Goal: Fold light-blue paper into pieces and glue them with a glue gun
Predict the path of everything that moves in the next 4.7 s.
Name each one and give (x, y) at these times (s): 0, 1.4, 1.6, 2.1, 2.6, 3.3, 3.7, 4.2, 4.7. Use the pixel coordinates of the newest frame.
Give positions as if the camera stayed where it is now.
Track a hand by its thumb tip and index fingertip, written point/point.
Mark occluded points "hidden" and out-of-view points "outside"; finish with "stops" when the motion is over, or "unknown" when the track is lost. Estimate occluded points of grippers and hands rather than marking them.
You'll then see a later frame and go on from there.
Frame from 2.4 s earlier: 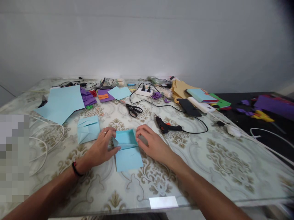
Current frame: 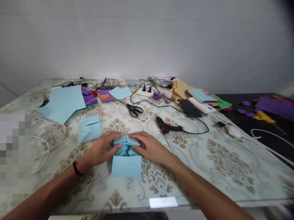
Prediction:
folded light-blue paper piece: (127, 156) (130, 166) (129, 165) (129, 170) (130, 168) (127, 169) (126, 173) (127, 174) (123, 168)
left hand: (120, 145)/(123, 137) (123, 150)/(128, 147) (122, 148)/(127, 147) (122, 149)/(127, 148) (122, 149)/(127, 148) (122, 149)/(125, 150) (124, 152)/(125, 153) (124, 153)/(125, 154) (121, 146)/(122, 147)
right hand: (133, 146)/(127, 138) (141, 133)/(142, 137) (142, 131)/(141, 137) (130, 147)/(129, 150) (139, 135)/(138, 140) (128, 152)/(127, 149) (128, 152)/(129, 155) (127, 152)/(129, 155) (131, 146)/(131, 150)

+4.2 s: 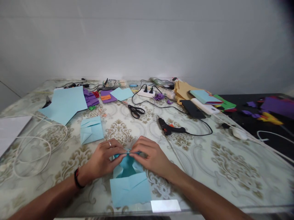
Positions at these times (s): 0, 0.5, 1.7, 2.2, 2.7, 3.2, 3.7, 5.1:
folded light-blue paper piece: (129, 177) (125, 170) (126, 170) (126, 167) (136, 175) (136, 177) (135, 175) (116, 182)
left hand: (126, 155)/(127, 156) (122, 147)/(124, 149) (122, 148)/(122, 150) (120, 145)/(121, 147) (125, 151)/(129, 153) (124, 153)/(128, 154) (123, 150)/(127, 151) (126, 160)/(135, 152)
right hand: (129, 154)/(131, 156) (133, 148)/(133, 152) (132, 149)/(131, 147) (134, 147)/(131, 147) (132, 150)/(131, 151) (138, 144)/(135, 149) (143, 135)/(142, 137) (129, 161)/(136, 158)

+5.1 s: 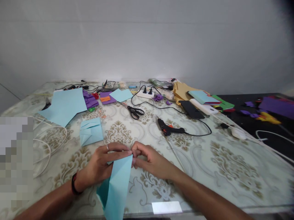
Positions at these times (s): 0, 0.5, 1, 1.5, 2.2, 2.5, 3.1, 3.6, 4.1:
folded light-blue paper piece: (116, 183) (113, 182) (115, 176) (116, 172) (121, 167) (127, 165) (125, 141) (125, 138) (127, 142)
left hand: (125, 162)/(134, 154) (117, 153)/(125, 148) (112, 149)/(121, 146) (117, 157)/(125, 145) (108, 157)/(123, 146) (113, 148)/(126, 147) (116, 142)/(117, 159) (117, 141)/(108, 155) (120, 148)/(109, 157)
right hand: (129, 162)/(135, 160) (130, 154)/(130, 157) (131, 154)/(125, 154) (129, 156)/(125, 157) (132, 156)/(126, 148) (132, 151)/(130, 150) (133, 146)/(131, 143) (134, 144)/(143, 151) (131, 150)/(133, 152)

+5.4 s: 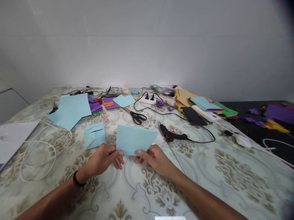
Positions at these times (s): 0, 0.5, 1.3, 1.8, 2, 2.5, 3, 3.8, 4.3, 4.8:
folded light-blue paper piece: (134, 140) (136, 138) (131, 158) (130, 161) (125, 151) (126, 151) (124, 152) (127, 152) (128, 153) (127, 156)
light-blue paper sheet: (65, 118) (65, 118) (65, 118) (65, 118) (65, 118) (65, 118) (65, 118) (65, 118) (65, 118) (61, 108)
left hand: (124, 151)/(123, 164) (122, 151)/(120, 162) (122, 146)/(122, 135) (128, 160)/(131, 156) (124, 150)/(127, 150) (127, 157)/(128, 149) (124, 150)/(128, 151) (122, 148)/(122, 142) (112, 135)/(110, 125) unknown
right hand: (137, 150)/(136, 159) (140, 147)/(136, 159) (141, 143)/(137, 146) (135, 154)/(136, 158) (134, 158)/(132, 155) (131, 164)/(132, 152) (131, 164)/(129, 147) (135, 153)/(136, 150) (141, 141)/(139, 146) (139, 144)/(135, 142)

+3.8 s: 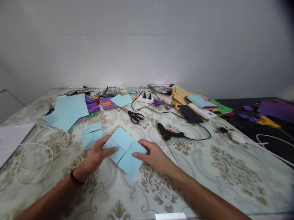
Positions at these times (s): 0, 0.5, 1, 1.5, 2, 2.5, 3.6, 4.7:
folded light-blue paper piece: (125, 152) (125, 153) (126, 157) (128, 144) hidden hidden (122, 132) (122, 132)
light-blue paper sheet: (62, 119) (62, 119) (57, 109) (52, 99) (130, 136) (131, 157) (130, 147) (126, 146)
left hand: (119, 148)/(120, 142) (109, 135)/(108, 125) unknown
right hand: (132, 153)/(134, 150) (138, 140)/(136, 145) (136, 143)/(133, 141) (138, 143)/(135, 136) (139, 146)/(138, 125) (137, 156)/(131, 147) (141, 144)/(146, 152) (138, 148)/(135, 147)

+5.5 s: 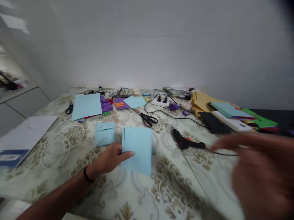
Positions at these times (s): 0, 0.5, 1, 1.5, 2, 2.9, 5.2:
light-blue paper sheet: (137, 150) (136, 149) (137, 149) (139, 151) (137, 155) (140, 164) (141, 171)
left hand: (133, 153)/(120, 159) (133, 153)/(120, 158) (133, 153)/(121, 160) (134, 153)/(132, 161) (128, 145)/(127, 135) (128, 149)/(129, 142) (130, 149)/(126, 156)

